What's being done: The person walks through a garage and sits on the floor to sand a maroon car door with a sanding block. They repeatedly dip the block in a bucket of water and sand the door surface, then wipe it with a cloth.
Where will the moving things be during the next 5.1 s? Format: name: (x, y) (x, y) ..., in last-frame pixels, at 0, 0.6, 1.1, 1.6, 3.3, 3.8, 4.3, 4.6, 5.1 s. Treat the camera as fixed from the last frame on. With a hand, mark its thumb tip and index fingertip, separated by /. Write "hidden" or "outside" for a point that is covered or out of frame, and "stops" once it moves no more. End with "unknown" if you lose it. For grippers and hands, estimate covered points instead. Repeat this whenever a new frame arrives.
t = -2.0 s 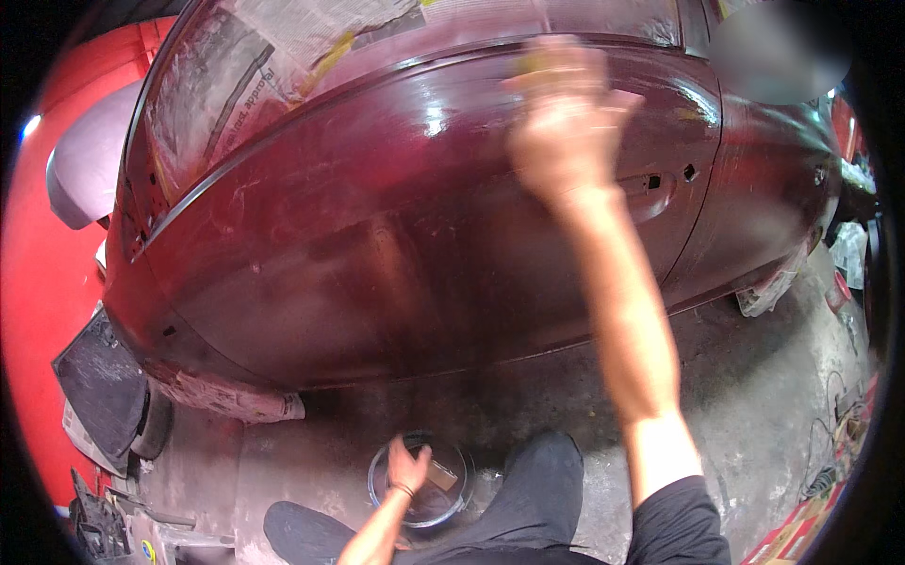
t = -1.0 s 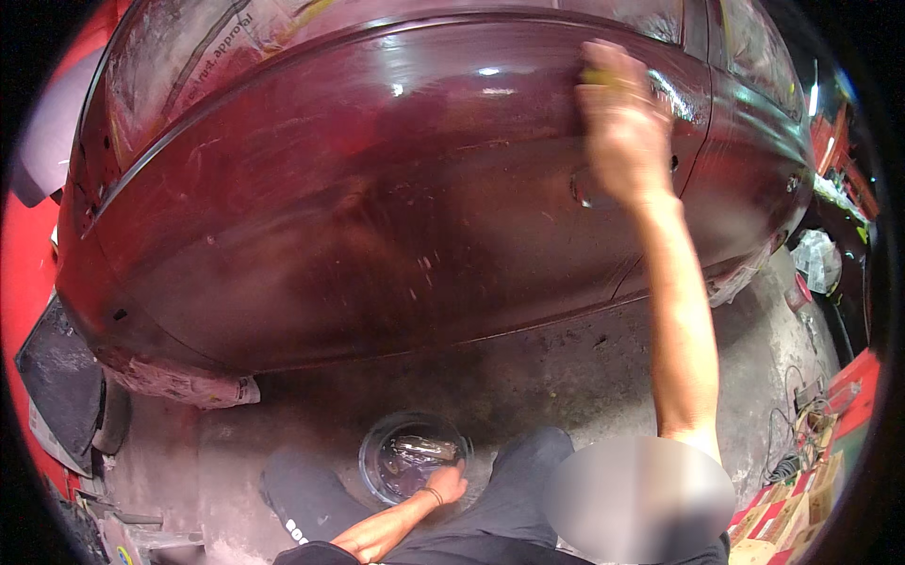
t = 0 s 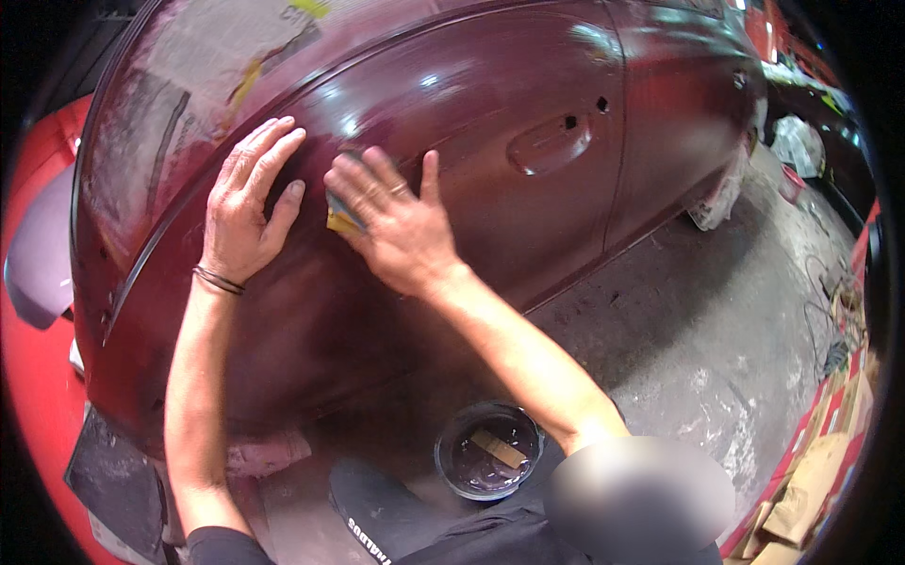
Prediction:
yellow-backed sandpaper sheet: (348, 206) (519, 94) (597, 50) (598, 81) hidden hidden hidden hidden hidden
flat grey sanding pad: hidden hidden hidden hidden hidden (517, 433) (483, 422) (475, 422) (570, 217)
left hand: (293, 180)/(300, 132) (290, 203)/(297, 146) (296, 199)/(297, 141) (301, 196)/(299, 141) unknown
right hand: (351, 225)/(346, 167) (496, 97)/(537, 66) (580, 51)/(605, 39) (583, 84)/(602, 59) (533, 451)/(531, 439) (500, 420)/(505, 404) (487, 427)/(495, 410) (475, 423)/(474, 407) (559, 187)/(569, 190)

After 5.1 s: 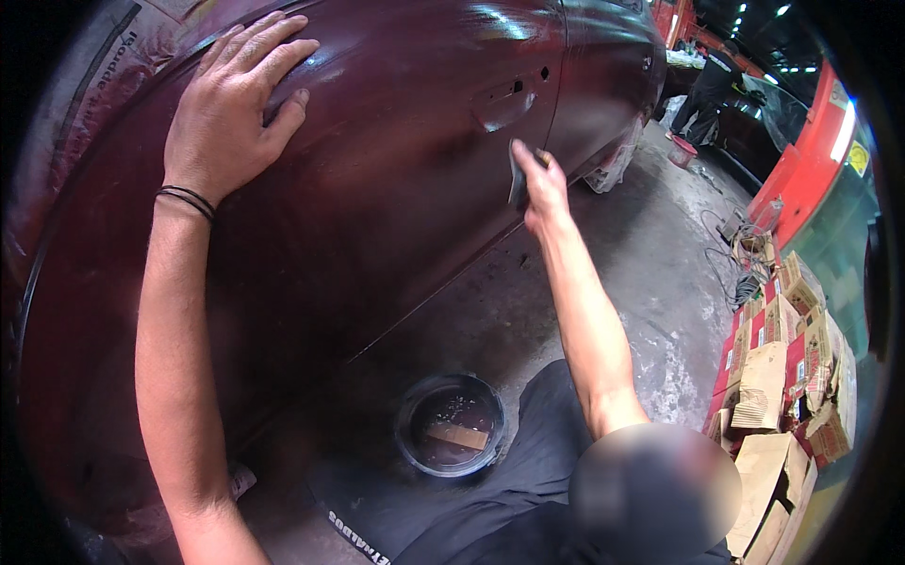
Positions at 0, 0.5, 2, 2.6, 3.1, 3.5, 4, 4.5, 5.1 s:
flat grey sanding pad: (518, 175) (521, 132) (528, 124) (531, 108) (505, 139) (501, 141) (487, 139) (470, 114) (559, 79)
left hand: (285, 85)/(313, 38) (291, 87)/(319, 41) (283, 90)/(315, 41) (286, 96)/(293, 50) (316, 85)/(314, 50) (320, 82)/(316, 49) (311, 83)/(315, 44) (297, 87)/(310, 42) (301, 96)/(311, 43)
right hand: (510, 148)/(513, 152) (511, 110)/(522, 122) (524, 92)/(537, 103) (529, 83)/(535, 76) (500, 139)/(498, 120) (497, 140)/(495, 117) (488, 133)/(491, 118) (460, 121)/(460, 90) (554, 66)/(558, 51)

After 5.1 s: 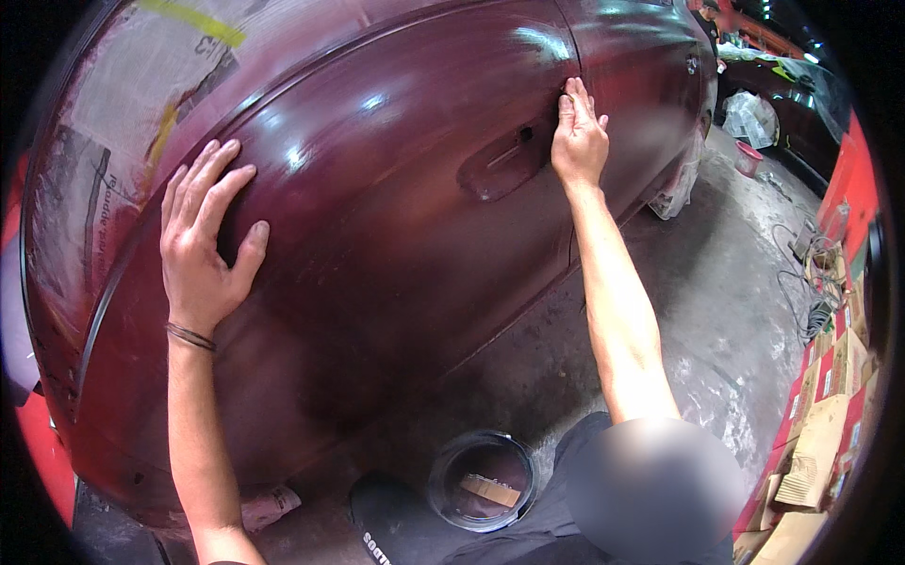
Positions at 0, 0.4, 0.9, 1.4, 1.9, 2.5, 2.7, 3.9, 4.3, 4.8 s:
flat grey sanding pad: (574, 113) (565, 75) (574, 42) (514, 32) (516, 43) (400, 94) (212, 280) (442, 320) (417, 451) (389, 448)
left hand: (254, 220)/(247, 165) (251, 227)/(246, 168) (262, 223)/(245, 163) (259, 222)/(245, 167) (142, 308)/(120, 279) (136, 319)/(117, 289) (133, 324)/(116, 294) (266, 391)/(228, 350) (419, 443)/(414, 445) (396, 442)/(393, 443)
right hand: (563, 99)/(568, 77) (537, 79)/(532, 50) (547, 34)/(541, 15) (500, 23)/(499, 5) (515, 30)/(511, 14) (422, 73)/(420, 43) (234, 284)/(202, 252) (486, 249)/(459, 233) (474, 444)/(474, 442) (499, 473)/(495, 456)

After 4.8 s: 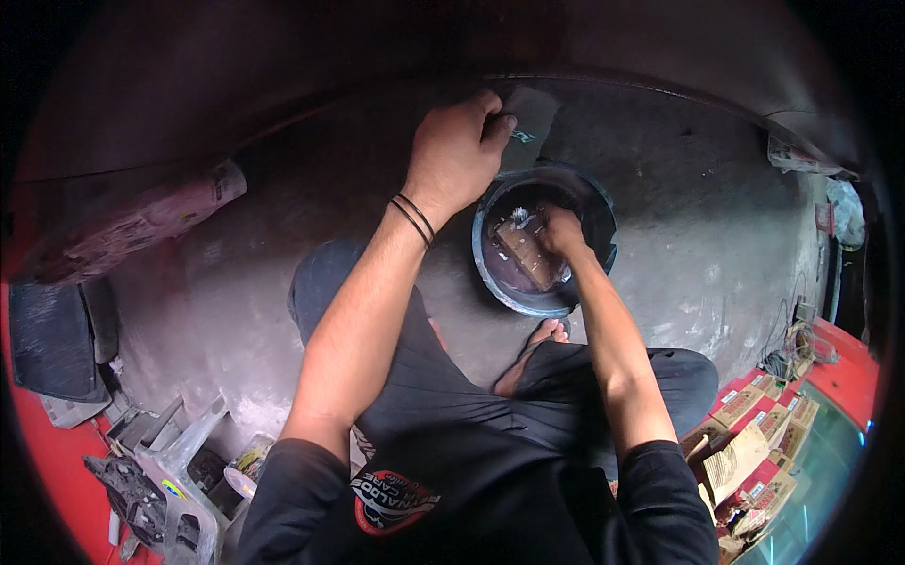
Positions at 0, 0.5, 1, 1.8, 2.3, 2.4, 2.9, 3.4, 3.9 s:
yellow-backed sandpaper sheet: hidden (582, 221) (572, 193) (577, 194) (594, 192) (602, 179) (610, 194) (609, 180) (620, 188)
flat grey sanding pad: (522, 127) (550, 197) (569, 256) stops
left hand: (510, 123)/(495, 123) (534, 235)/(545, 212) (590, 205)/(589, 206) (608, 181)/(588, 159) (586, 189)/(585, 158) (588, 188)/(588, 160) (605, 182)/(599, 154) (581, 152)/(582, 147) (583, 168)/(581, 155)
right hand: (537, 232)/(539, 208) (613, 232)/(612, 221) (590, 232)/(593, 215) (599, 214)/(599, 204) (622, 193)/(620, 193) (609, 182)/(615, 180) (638, 172)/(630, 179) (642, 167)/(630, 170) (652, 216)/(650, 192)

